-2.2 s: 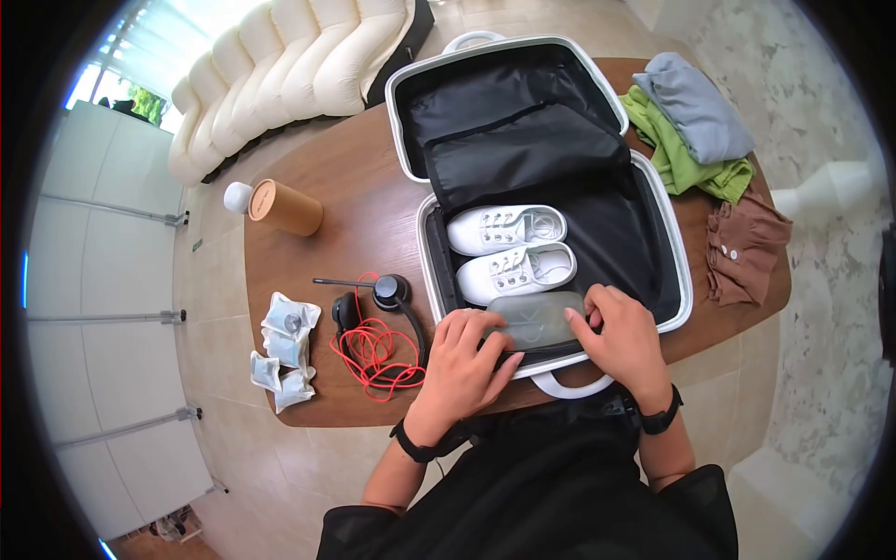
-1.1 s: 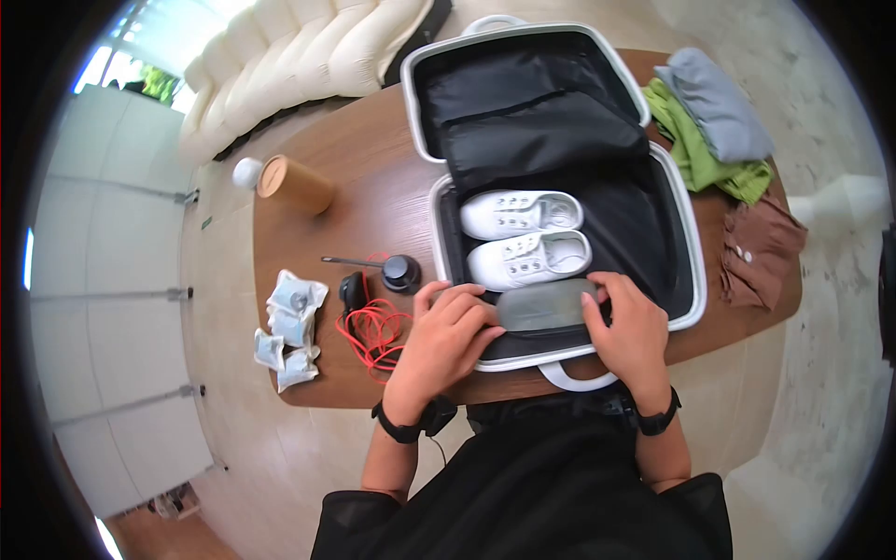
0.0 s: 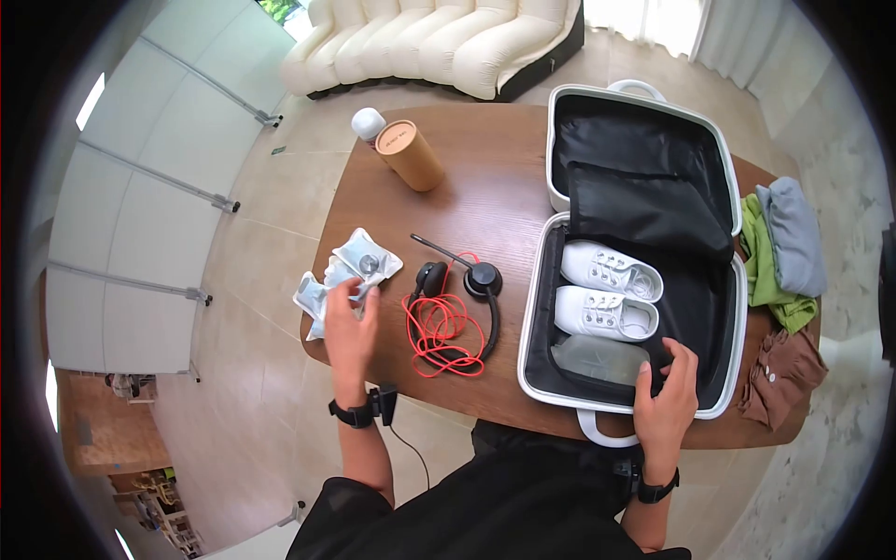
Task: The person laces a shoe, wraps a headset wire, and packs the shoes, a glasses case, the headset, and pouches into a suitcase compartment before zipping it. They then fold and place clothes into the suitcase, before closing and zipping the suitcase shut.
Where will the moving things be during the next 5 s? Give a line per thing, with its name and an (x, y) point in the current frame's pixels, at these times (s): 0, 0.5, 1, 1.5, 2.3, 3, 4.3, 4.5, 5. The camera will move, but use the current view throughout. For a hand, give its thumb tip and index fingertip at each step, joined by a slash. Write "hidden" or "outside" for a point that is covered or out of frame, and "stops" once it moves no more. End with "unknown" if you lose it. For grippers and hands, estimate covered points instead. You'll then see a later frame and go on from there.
black headset with red cable: (458, 311) (458, 311) (461, 311) (548, 280) (865, 284) hidden (870, 231) (863, 232) (837, 221)
left hand: (374, 289)/(356, 281) (434, 294)/(408, 279) (444, 304)/(415, 297) (488, 261)/(478, 234) unknown
right hand: (649, 369)/(669, 342) (652, 369)/(671, 343) (652, 370)/(675, 343) (716, 399)/(741, 349) (851, 326)/(863, 297) (880, 299)/(883, 286) (872, 302)/(879, 285) (863, 278)/(876, 282) (843, 254)/(856, 257)

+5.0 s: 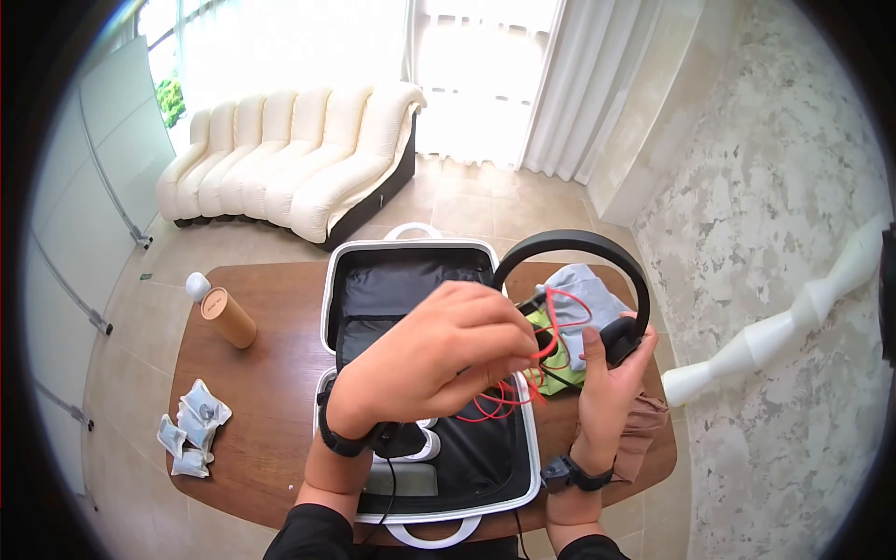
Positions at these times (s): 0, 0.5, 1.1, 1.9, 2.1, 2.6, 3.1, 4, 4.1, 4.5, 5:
black headset with red cable: (571, 301) (609, 286) (635, 283) (502, 320) (458, 343) (466, 348) (519, 320) (631, 304) (626, 302) (530, 300) (438, 224)
left hand: (513, 357)/(521, 346) (420, 287)/(411, 330) (505, 325)/(483, 326) (465, 240)/(471, 240) (461, 257)/(471, 256) (469, 267)/(476, 257) (480, 254)/(477, 224) (559, 326)/(549, 340) (554, 303)/(545, 312) (476, 236)/(486, 285) (367, 204)/(397, 238)
right hand: (592, 326)/(623, 315) (634, 319)/(636, 310) (651, 324)/(656, 315) (509, 419)/(528, 353) (533, 418)/(499, 351) (496, 412)/(513, 340) (567, 366)/(546, 371) (675, 372)/(643, 381) (671, 373)/(637, 383) (579, 396)/(554, 332) (461, 417)/(435, 396)

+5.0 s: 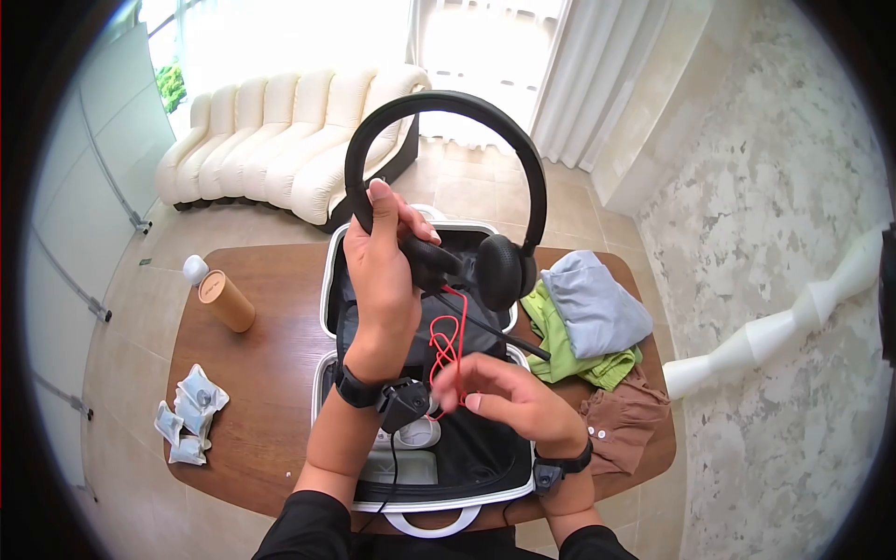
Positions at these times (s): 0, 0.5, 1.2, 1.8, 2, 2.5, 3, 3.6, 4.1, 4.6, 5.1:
black headset with red cable: (447, 203) (453, 210) (427, 201) (450, 208) (375, 183) (157, 145) (95, 181) (172, 178) (299, 279) (463, 377) (467, 394)
left hand: (372, 181)/(402, 217) (374, 180)/(400, 220) (348, 177)/(374, 213) (368, 175)/(395, 212) (305, 172)/(336, 198) (128, 154)/(126, 166) (74, 186)/(81, 203) (116, 160)/(124, 189) (230, 189)/(247, 235) (447, 299)/(502, 320) (454, 316)/(509, 345)
right hand: (466, 405)/(438, 383) (548, 381)/(541, 381) (580, 362)/(578, 356) (593, 391)/(585, 381) (575, 363)/(576, 368) (561, 360)/(570, 361) (569, 357)/(576, 357) (602, 343)/(601, 337) (607, 335)/(588, 333) (581, 362)/(570, 355) (589, 351)/(579, 342)

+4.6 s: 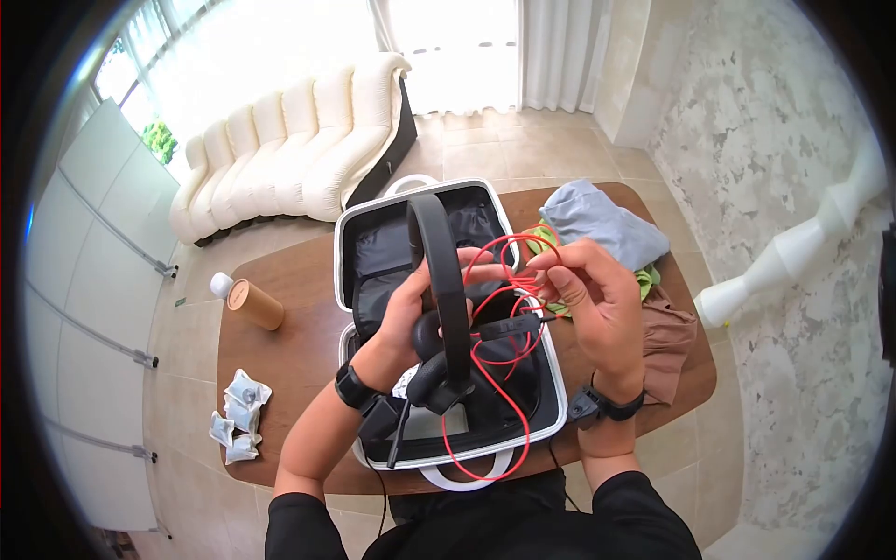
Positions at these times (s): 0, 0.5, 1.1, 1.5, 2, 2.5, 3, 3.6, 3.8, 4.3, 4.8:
black headset with red cable: (442, 308) (450, 324) (418, 321) (386, 338) (411, 319) (364, 350) (368, 338) (332, 333) (338, 333) (348, 335) (431, 365)
left hand: (421, 242)/(480, 252) (427, 255)/(492, 275) (396, 252)/(467, 262) (372, 257)/(421, 291) (391, 253)/(448, 246) (386, 269)/(465, 307) (370, 261)/(418, 292) (358, 253)/(411, 268) (359, 251)/(414, 268) (369, 254)/(427, 274) (427, 280)/(494, 322)
right hand: (547, 271)/(539, 267) (556, 259)/(547, 253) (557, 257)/(545, 254) (556, 255)/(547, 249) (575, 245)/(566, 242) (547, 253)/(540, 246) (558, 253)/(557, 254) (594, 234)/(585, 243) (551, 260)/(549, 266) (559, 252)/(551, 250) (518, 281)/(509, 276)

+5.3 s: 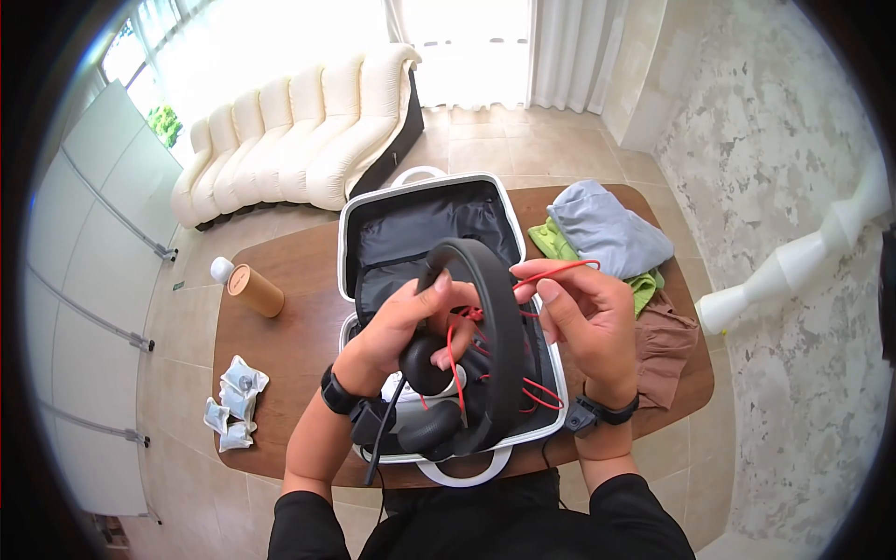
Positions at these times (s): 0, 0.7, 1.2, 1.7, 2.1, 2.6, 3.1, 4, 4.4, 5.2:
black headset with red cable: (463, 353) (370, 331) (348, 312) (345, 309) (337, 302) (254, 313) (179, 335) (122, 334) (106, 337) (410, 280)
left hand: (447, 282)/(492, 313) (387, 245)/(476, 276) (356, 231)/(435, 248) (351, 233)/(428, 244) (334, 239)/(402, 243) (248, 246)/(302, 230) (177, 266)/(213, 229) (123, 284)/(143, 239) (110, 295)/(126, 248) (408, 208)/(470, 211)
right hand: (542, 283)/(520, 273) (493, 314)/(499, 286) (506, 292)/(508, 291) (532, 275)/(537, 276) (560, 267)/(564, 272) (592, 253)/(597, 258) (619, 234)/(621, 243) (649, 240)/(647, 247) (655, 241)/(654, 251) (538, 278)/(552, 217)

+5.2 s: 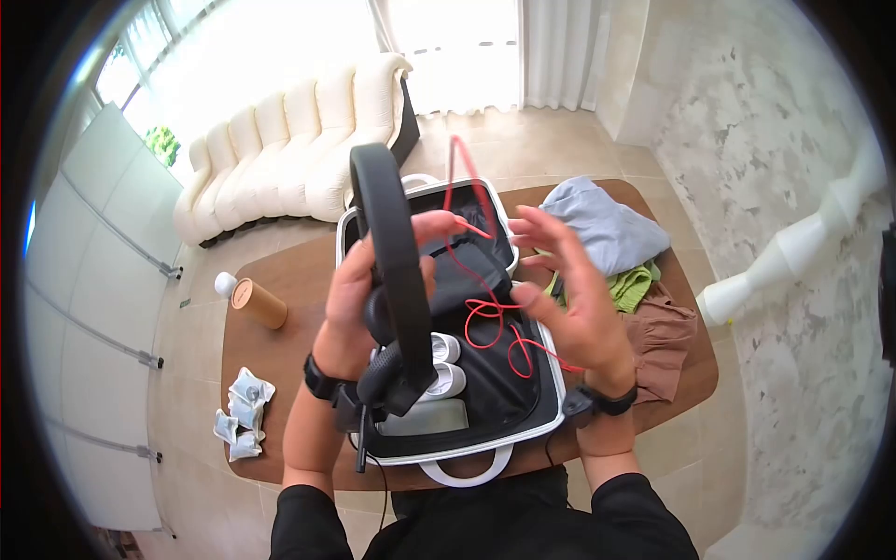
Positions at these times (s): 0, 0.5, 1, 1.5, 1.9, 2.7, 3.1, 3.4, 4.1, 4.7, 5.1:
black headset with red cable: (395, 284) (425, 280) (442, 303) (423, 270) (431, 287) (431, 289) (424, 272) (383, 312) (375, 333) (345, 309) (359, 318)
left hand: (388, 216)/(450, 215) (357, 222)/(412, 219) (374, 230)/(406, 268) (351, 223)/(381, 255) (379, 235)/(398, 259) (385, 278)/(394, 245) (348, 335)/(407, 308) (347, 378)/(357, 323) (318, 383)/(354, 334) (302, 354)/(329, 335) (317, 356)/(328, 341)
right hand: (517, 275)/(529, 215) (586, 224)/(571, 226) (492, 360)/(471, 305) (473, 369)/(463, 358) (490, 310)/(488, 308) (490, 297)/(490, 298) (485, 283)/(484, 292) (437, 328)/(439, 329) (429, 365)/(427, 353) (438, 382)/(424, 370) (434, 402)/(420, 393)

